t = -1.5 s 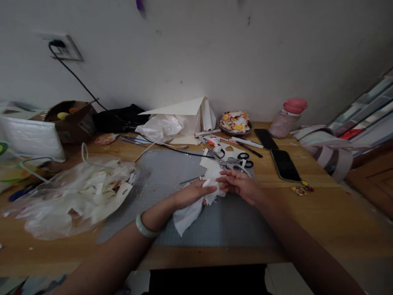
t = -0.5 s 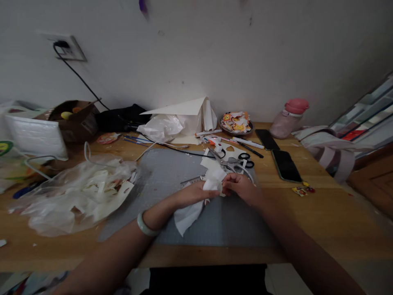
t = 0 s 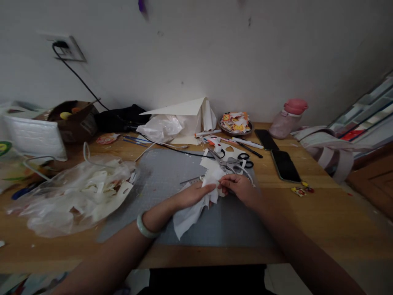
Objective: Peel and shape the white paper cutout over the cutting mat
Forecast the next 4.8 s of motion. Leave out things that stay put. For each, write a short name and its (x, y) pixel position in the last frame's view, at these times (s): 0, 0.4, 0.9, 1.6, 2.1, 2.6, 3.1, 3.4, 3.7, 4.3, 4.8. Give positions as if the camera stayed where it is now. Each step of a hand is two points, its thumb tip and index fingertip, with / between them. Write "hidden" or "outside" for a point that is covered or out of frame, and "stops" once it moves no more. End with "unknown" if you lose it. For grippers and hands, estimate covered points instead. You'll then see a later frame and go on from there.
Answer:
white tissue paper: (195, 208) (194, 209) (194, 210) (194, 211) (192, 212) (189, 215) (189, 218) (189, 217) (189, 218) (189, 217) (184, 183)
left hand: (216, 185)/(216, 196) (216, 189)/(217, 194) (216, 191)/(216, 197) (216, 192)/(214, 199) (219, 195)/(210, 205) (218, 198)/(208, 207) (219, 197)/(207, 206) (219, 200)/(207, 208) (219, 202)/(207, 209) (220, 201)/(208, 207) (188, 157)/(187, 169)
right hand: (220, 181)/(219, 186) (218, 186)/(214, 185) (223, 184)/(219, 185) (219, 187)/(216, 191) (215, 190)/(210, 191) (217, 192)/(214, 194) (230, 166)/(220, 177) (229, 167)/(220, 177) (226, 173)/(231, 187) (222, 184)/(220, 181) (228, 175)/(233, 184)

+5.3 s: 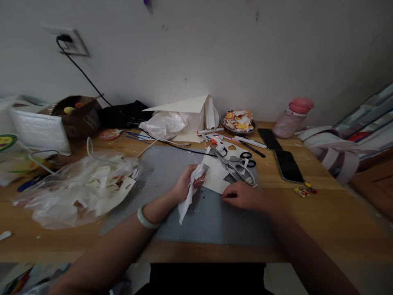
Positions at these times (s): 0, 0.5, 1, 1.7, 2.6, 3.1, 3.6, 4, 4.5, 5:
white tissue paper: (190, 192) (191, 196) (191, 197) (191, 198) (208, 192) (208, 190) (209, 196) (208, 199) stops
left hand: (202, 162)/(200, 176) (204, 164)/(201, 179) (205, 166)/(204, 179) (204, 167)/(204, 180) (211, 185)/(209, 174) (206, 181)/(212, 175) (213, 183)/(213, 176) (215, 185)/(215, 177) stops
right hand: (223, 201)/(221, 205) (223, 193)/(215, 192) (225, 194)/(216, 194) (224, 195)/(222, 198) (221, 184)/(220, 186) (222, 181)/(222, 183) (223, 181)/(223, 183) (221, 183)/(220, 184) (220, 185)/(218, 183) (223, 181)/(219, 183)

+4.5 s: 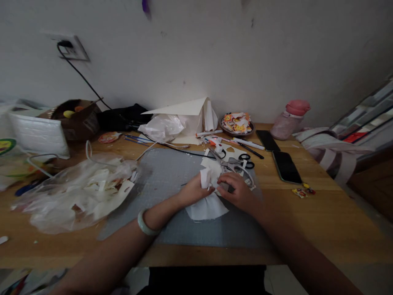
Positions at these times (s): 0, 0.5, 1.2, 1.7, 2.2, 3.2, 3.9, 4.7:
left hand: (215, 187)/(216, 179) (215, 188)/(215, 180) (216, 188)/(216, 179) (216, 187)/(215, 178) (218, 185)/(213, 183) (216, 183)/(212, 182) (215, 185)/(214, 183) (212, 192)/(211, 187)
right hand: (218, 187)/(216, 185) (221, 183)/(218, 185) (220, 183)/(215, 184) (226, 181)/(223, 185) (220, 181)/(218, 180) (222, 182)/(219, 182) (220, 184)/(218, 186) (223, 182)/(220, 183)

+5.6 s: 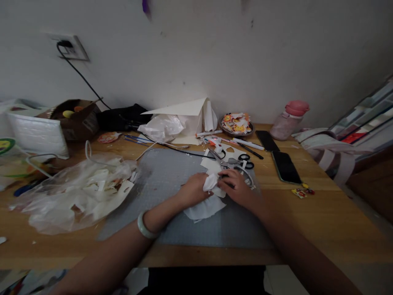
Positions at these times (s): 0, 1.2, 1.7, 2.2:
right hand: (219, 183)/(217, 185) (217, 175)/(217, 173) (220, 173)/(216, 170) (227, 166)/(222, 168)

